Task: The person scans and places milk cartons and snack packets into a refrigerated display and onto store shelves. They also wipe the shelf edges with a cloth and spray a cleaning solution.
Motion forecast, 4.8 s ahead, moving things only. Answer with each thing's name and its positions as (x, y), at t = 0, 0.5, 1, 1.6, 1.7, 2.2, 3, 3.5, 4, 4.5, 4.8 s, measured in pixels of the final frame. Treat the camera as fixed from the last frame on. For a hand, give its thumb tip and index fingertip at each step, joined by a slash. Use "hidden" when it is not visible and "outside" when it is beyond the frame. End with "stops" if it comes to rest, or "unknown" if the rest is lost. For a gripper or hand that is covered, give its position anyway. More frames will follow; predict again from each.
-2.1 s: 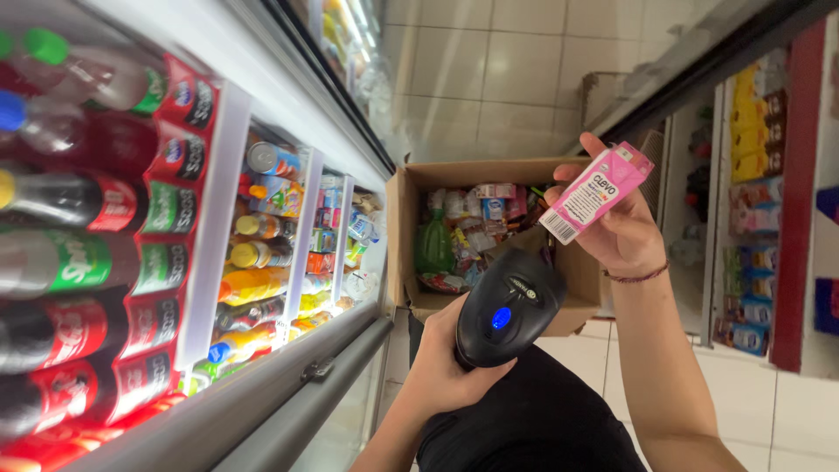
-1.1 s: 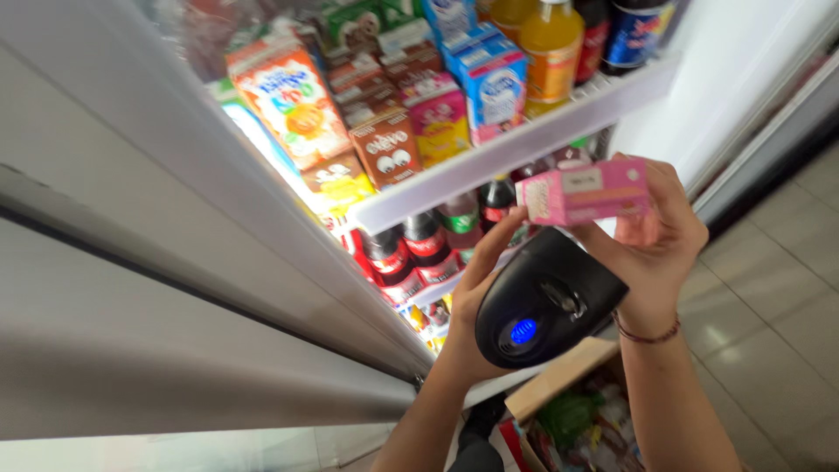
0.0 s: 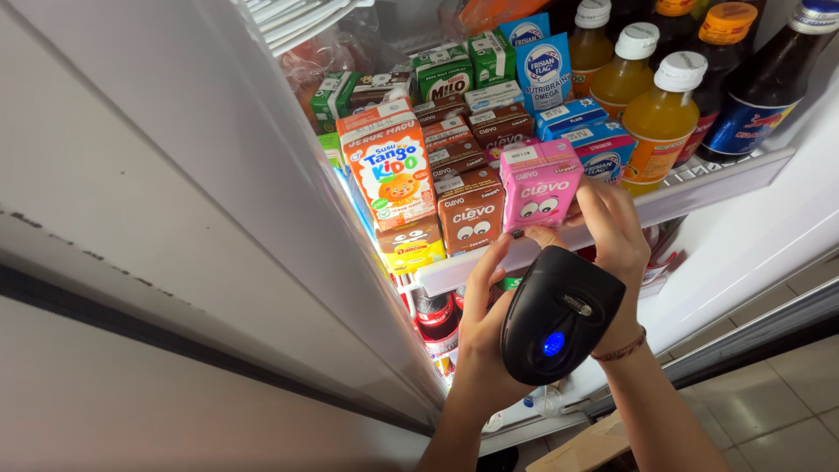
black barcode scanner: (560, 315) (548, 316) (548, 319) (588, 458) outside outside outside outside outside outside (637, 385)
pink Clevo milk carton: (540, 185) (534, 183) (531, 192) (504, 185) stops
blue Frisian Flag milk carton: outside outside outside outside outside outside outside outside outside outside (704, 262)
left hand: (565, 344)/(545, 282) (557, 340)/(540, 289) (560, 354)/(544, 294) outside/(595, 458) outside outside outside outside outside outside (663, 426)/(646, 331)
right hand: (528, 226)/(564, 179) (524, 228)/(544, 161) (522, 232)/(536, 173) (644, 436)/(657, 416) outside/(656, 460) outside outside outside outside outside (676, 296)/(753, 285)

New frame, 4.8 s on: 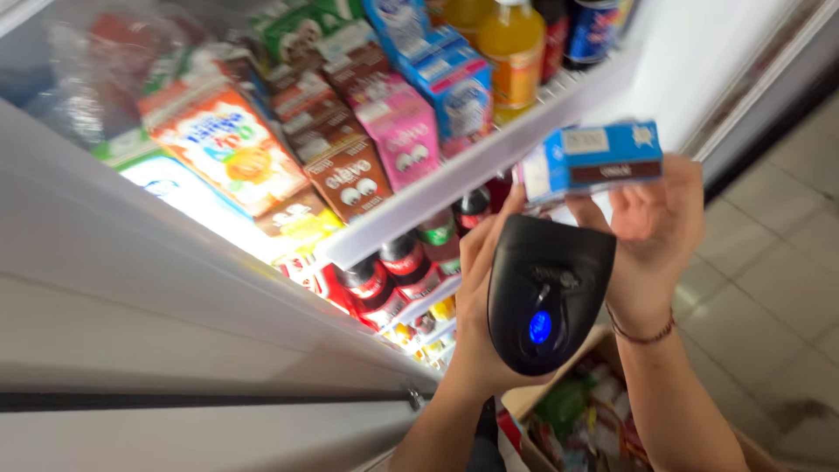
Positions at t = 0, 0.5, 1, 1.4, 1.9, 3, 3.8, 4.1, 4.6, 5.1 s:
black barcode scanner: (548, 292) (450, 159) (440, 147) (429, 167) (475, 220) (570, 416) (575, 418) (618, 446) outside outside
blue Frisian Flag milk carton: (590, 163) outside outside (455, 0) (442, 36) stops
pink Clevo milk carton: hidden hidden hidden hidden hidden (650, 411) (673, 464) outside outside outside
left hand: (578, 322)/(544, 240) (506, 194)/(487, 161) (494, 181)/(455, 136) (490, 194)/(452, 112) (521, 255)/(506, 219) (581, 436)/(578, 438) (584, 443)/(581, 443) outside outside outside
right hand: (570, 201)/(630, 171) (488, 45)/outside (476, 38)/outside (483, 40)/outside (544, 101)/(566, 62) (634, 436)/(658, 414) outside outside outside outside

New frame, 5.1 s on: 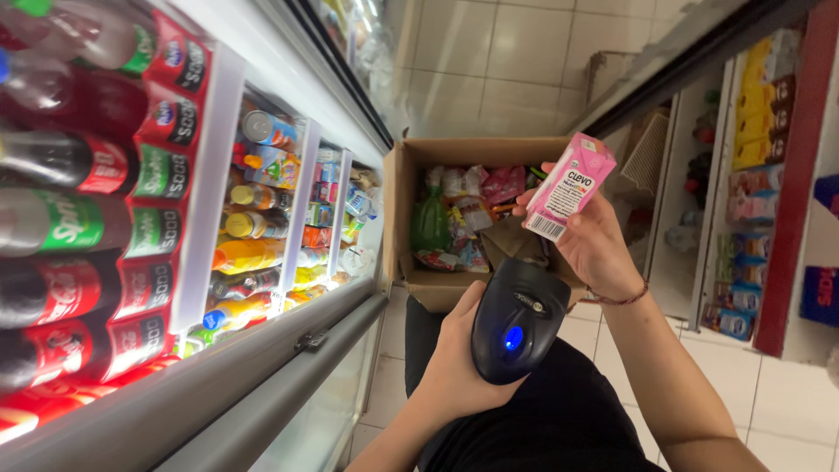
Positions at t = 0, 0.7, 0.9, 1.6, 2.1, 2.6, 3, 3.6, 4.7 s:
black barcode scanner: (519, 319) (234, 290) (55, 317) outside outside (84, 284) (349, 230) (418, 230) (425, 233)
pink Clevo milk carton: (570, 186) (325, 99) (81, 33) outside outside outside stops
left hand: (534, 359)/(523, 318) (290, 312)/(192, 207) (142, 290)/outside (55, 245)/(4, 246) (50, 240)/(9, 252) (153, 243)/(94, 242) (380, 244)/(371, 237) (441, 241)/(438, 247) (448, 249)/(442, 248)
right hand: (571, 215)/(547, 166) (281, 161)/(257, 103) outside unknown

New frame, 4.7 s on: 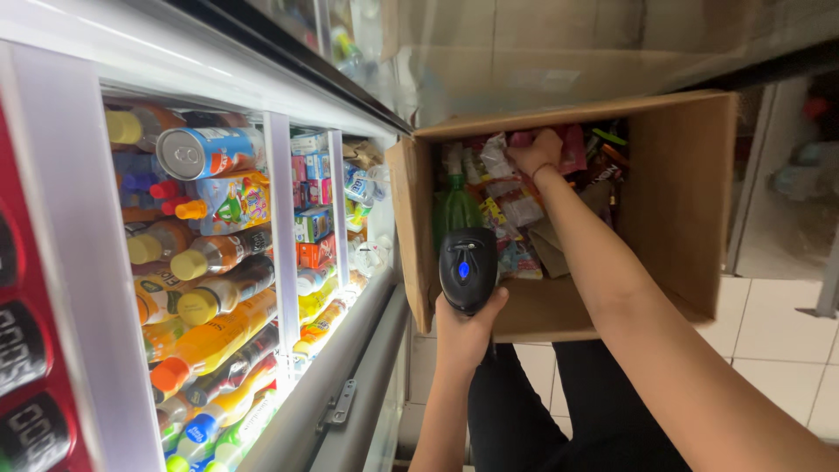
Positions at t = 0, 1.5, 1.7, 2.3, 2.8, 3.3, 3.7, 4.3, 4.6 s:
black barcode scanner: (468, 269) outside outside outside outside outside hidden hidden hidden
pink Clevo milk carton: (523, 139) outside outside outside outside (801, 390) hidden hidden hidden
left hand: (505, 292)/(496, 288) outside outside outside outside outside unknown
right hand: (506, 147)/(526, 130) outside outside outside outside outside unknown

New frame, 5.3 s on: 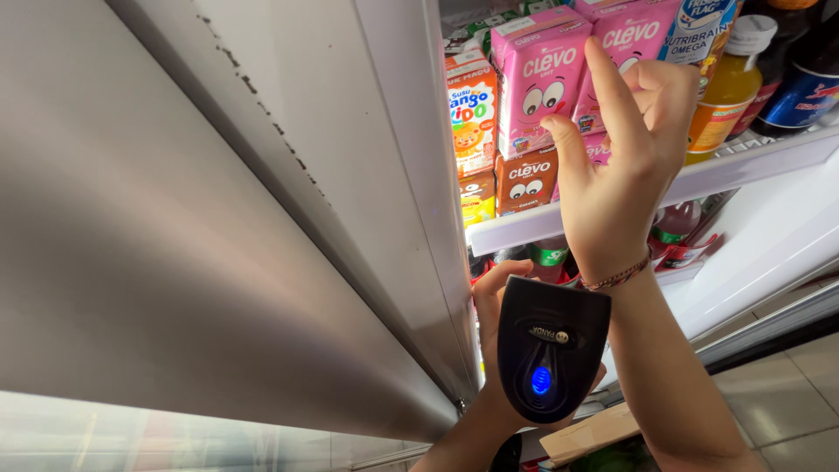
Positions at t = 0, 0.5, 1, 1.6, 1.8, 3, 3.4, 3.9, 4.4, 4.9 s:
black barcode scanner: (551, 346) (576, 369) outside outside (606, 462) outside outside outside stops
pink Clevo milk carton: (541, 81) (524, 97) hidden hidden hidden hidden hidden hidden hidden hidden
green spray bottle: (611, 470) (611, 470) (611, 470) (611, 470) (611, 470) (611, 470) (611, 470) outside outside outside
left hand: (606, 361)/(527, 269) (617, 399)/(579, 318) outside outside outside outside outside outside outside outside
right hand: (542, 120)/(589, 56) (609, 218)/(644, 178) outside outside outside outside outside (601, 466)/outside outside (615, 465)/(616, 446)

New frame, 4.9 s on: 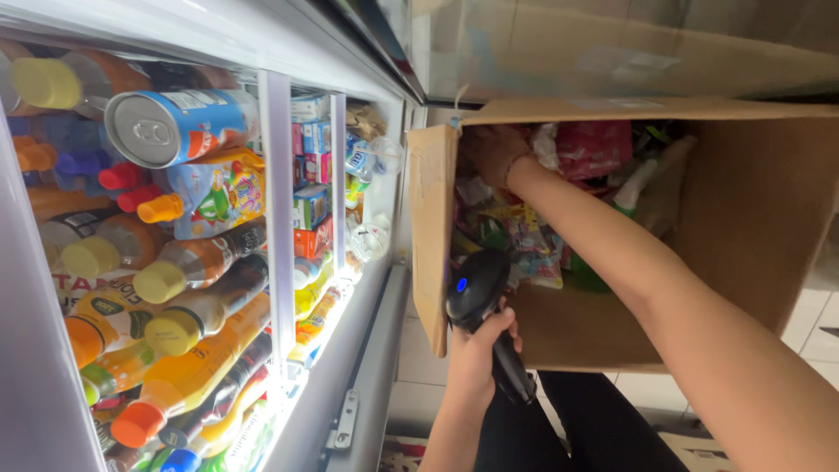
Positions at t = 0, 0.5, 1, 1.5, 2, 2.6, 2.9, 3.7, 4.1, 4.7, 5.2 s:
black barcode scanner: (477, 286) (481, 283) (480, 281) (467, 320) outside outside outside hidden hidden hidden hidden
pink Clevo milk carton: hidden hidden hidden (609, 200) outside outside outside hidden hidden hidden hidden
left hand: (510, 313)/(503, 302) (512, 309)/(506, 296) (510, 305)/(504, 297) (510, 344)/(499, 331) outside outside outside unknown
right hand: (478, 162)/(461, 142) (482, 163)/(477, 142) (513, 157)/(495, 141) (659, 210)/(627, 205) outside outside outside unknown

